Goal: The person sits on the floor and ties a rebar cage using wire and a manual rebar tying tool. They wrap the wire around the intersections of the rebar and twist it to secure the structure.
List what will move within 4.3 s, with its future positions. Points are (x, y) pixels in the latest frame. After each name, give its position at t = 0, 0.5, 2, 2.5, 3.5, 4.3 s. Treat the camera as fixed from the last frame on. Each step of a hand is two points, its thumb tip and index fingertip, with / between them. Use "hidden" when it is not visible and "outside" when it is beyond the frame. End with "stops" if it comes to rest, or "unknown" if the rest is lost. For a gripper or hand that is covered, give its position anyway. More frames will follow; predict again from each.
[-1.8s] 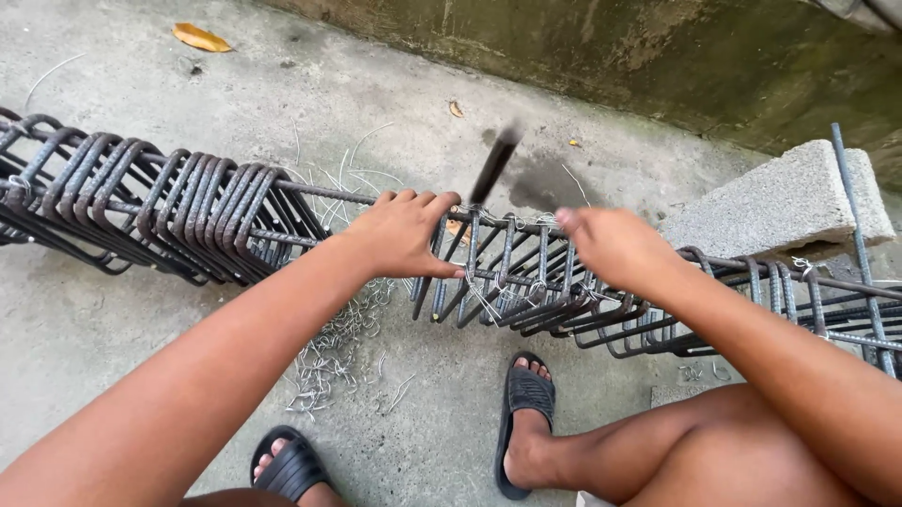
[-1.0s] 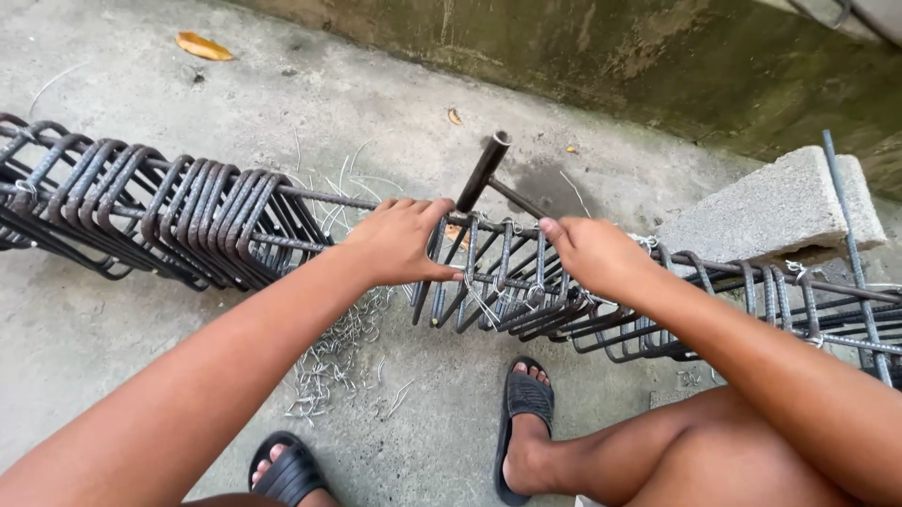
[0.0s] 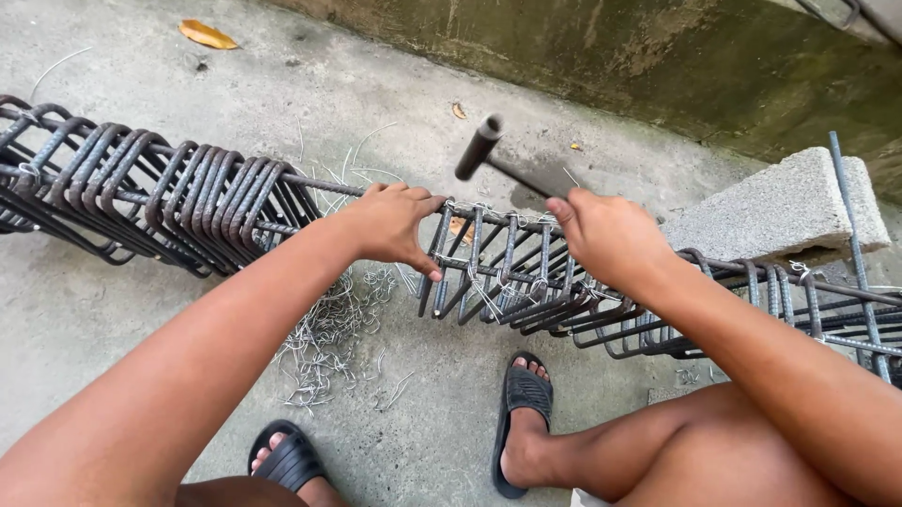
T-shaped metal rebar tying tool: (516, 176) (505, 200) (539, 165) (536, 160) (543, 191) (512, 241)
right hand: (553, 204)/(576, 229) (547, 216)/(573, 231) (558, 207)/(574, 234) (555, 209)/(569, 237) (584, 215)/(588, 239) (556, 257)/(577, 270)

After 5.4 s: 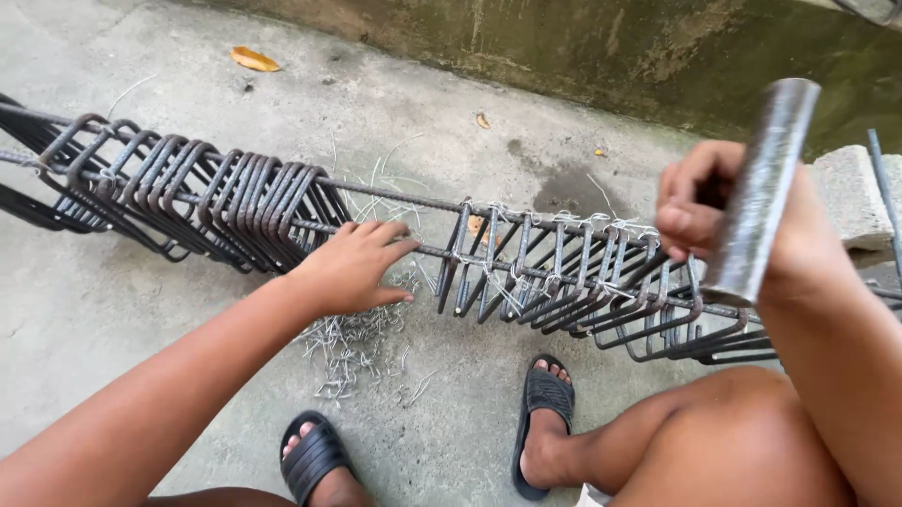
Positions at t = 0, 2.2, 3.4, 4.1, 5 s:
T-shaped metal rebar tying tool: (747, 218) (464, 202) (373, 163) (389, 242) (458, 309)
piece of thin silver tie wire: hidden hidden hidden (321, 372) (299, 375)
left hand: (411, 299)/(416, 234) (300, 380)/(292, 357) (355, 389)/(342, 387) (323, 384)/(321, 382) (288, 363)/(301, 364)
right hand: (666, 225)/(686, 214) (430, 236)/(434, 244) (355, 141)/(346, 199) (463, 109)/(446, 118) (446, 271)/(431, 259)

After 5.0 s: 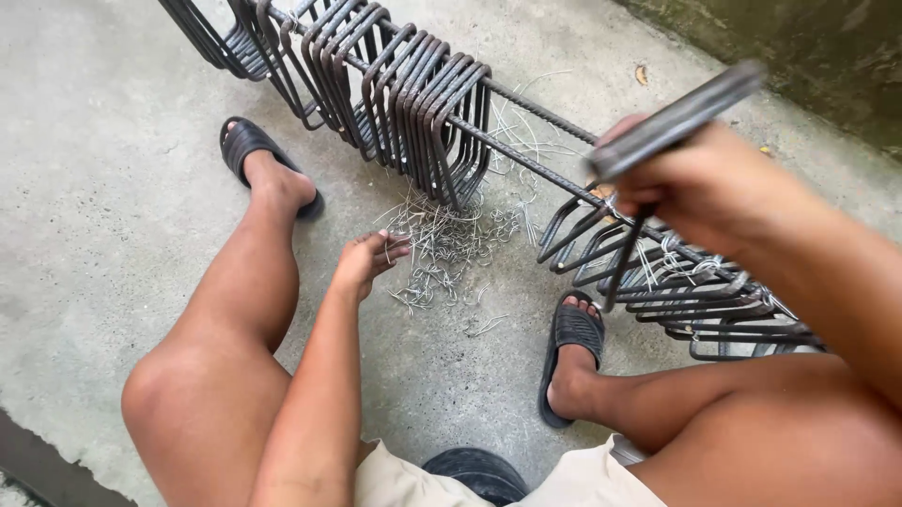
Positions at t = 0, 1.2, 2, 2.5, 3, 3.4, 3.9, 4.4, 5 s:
T-shaped metal rebar tying tool: (648, 197) (466, 275) (430, 265) stops
piece of thin silver tie wire: (388, 248) (408, 249) (444, 143) (552, 26) (560, 41) (569, 49) (561, 91) (560, 28) (566, 72)
left hand: (382, 233)/(392, 239) (393, 234)/(399, 239) (420, 175)/(423, 170) (522, 53)/(529, 39) (546, 40)/(563, 38) (540, 39)/(550, 81) (533, 63)/(529, 108) (526, 18)/(539, 56) (541, 36)/(538, 78)
right hand: (620, 170)/(601, 156) (464, 269)/(468, 280) (485, 170)/(489, 177) (592, 35)/(575, 55) (595, 22)/(613, 65) (619, 25)/(652, 83) (589, 93)/(630, 147) (611, 6)/outside (607, 71)/(576, 110)

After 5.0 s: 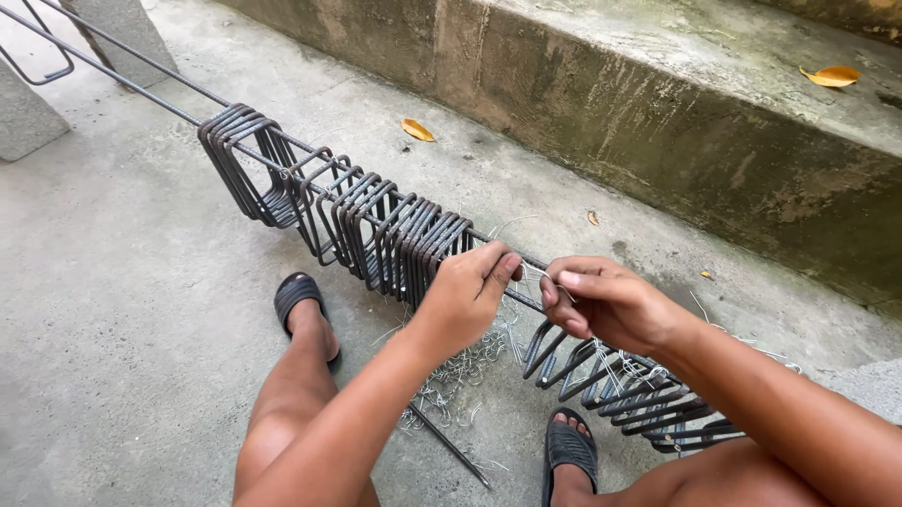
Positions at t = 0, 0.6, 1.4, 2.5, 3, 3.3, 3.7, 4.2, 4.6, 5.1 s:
piece of thin silver tie wire: (537, 272) (549, 226) (566, 231) (574, 304) (574, 315) (579, 307) (586, 295) (558, 280) (563, 278) (572, 296)
left hand: (516, 252)/(517, 275) (506, 236)/(528, 244) (542, 234)/(569, 238) (566, 321)/(563, 328) (570, 329)/(568, 348) (576, 327)/(580, 335) (574, 294)/(583, 333) (547, 278)/(564, 304) (547, 297)/(552, 329) (551, 314)/(555, 343)
right hand: (566, 271)/(548, 294) (598, 217)/(561, 230) (606, 196)/(620, 245) (580, 284)/(622, 281) (570, 301)/(609, 302) (552, 303)/(585, 310) (586, 270)/(619, 280) (557, 251)/(577, 265) (579, 251)/(619, 245) (580, 284)/(612, 287)

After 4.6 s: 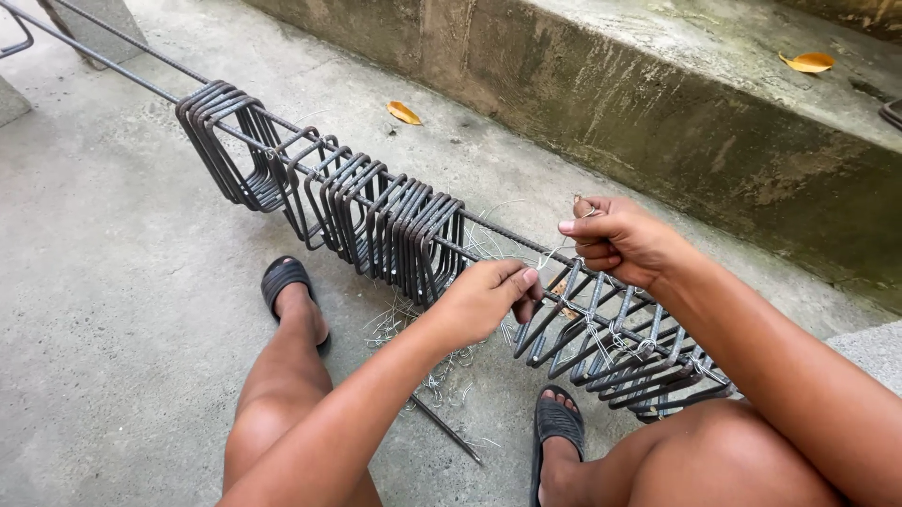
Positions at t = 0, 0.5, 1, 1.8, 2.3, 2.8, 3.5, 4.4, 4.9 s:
piece of thin silver tie wire: (550, 253) (558, 271) (550, 270) (549, 279) (525, 285) (565, 315) (560, 305) (554, 307) (549, 290)
left hand: (535, 271)/(540, 303) (539, 289)/(542, 317) (537, 277)/(543, 293) (528, 288)/(491, 309) (511, 283)/(470, 323) (545, 297)/(508, 340) (550, 303)/(517, 333) (541, 311)/(502, 334) (535, 290)/(510, 304)
right hand: (565, 227)/(603, 221) (566, 259)/(596, 261) (550, 235)/(574, 275) (562, 288)/(548, 285) (533, 302)/(545, 242) (578, 262)/(579, 318) (568, 257)/(590, 305) (566, 276)/(566, 313) (554, 252)/(583, 291)

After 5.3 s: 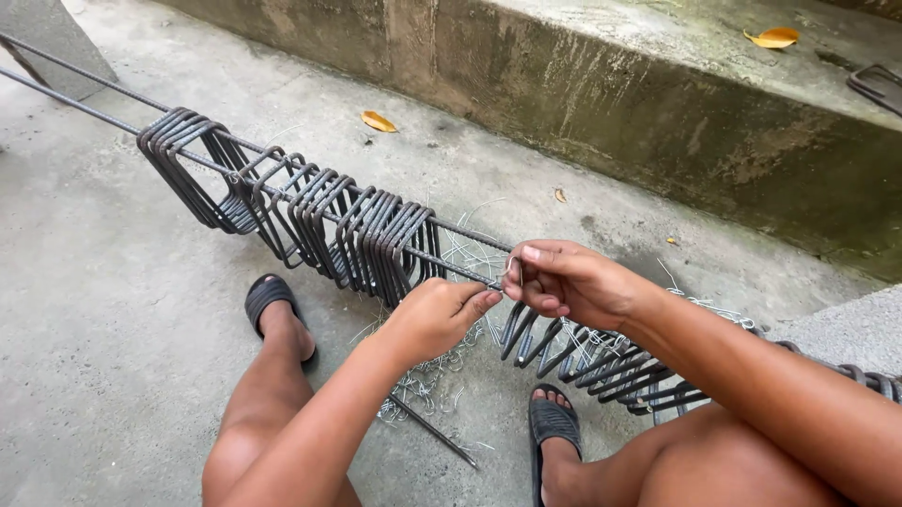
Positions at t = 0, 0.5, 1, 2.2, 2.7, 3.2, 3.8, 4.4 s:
piece of thin silver tie wire: (509, 279) (515, 298) (517, 291) hidden hidden (507, 343) (495, 329) (473, 333)
left hand: (492, 292)/(471, 317) (507, 304)/(489, 338) (501, 305)/(480, 349) (494, 324)/(486, 357) (509, 331)/(503, 364) (521, 354)/(508, 374) (465, 338)/(467, 340) (449, 333)/(449, 361)
right hand: (528, 243)/(512, 269) (510, 280)/(511, 292) (518, 284)/(520, 289) (496, 330)/(491, 304) (507, 325)/(522, 311) (508, 329)/(518, 321) (526, 320)/(501, 286) (494, 335)/(514, 320)

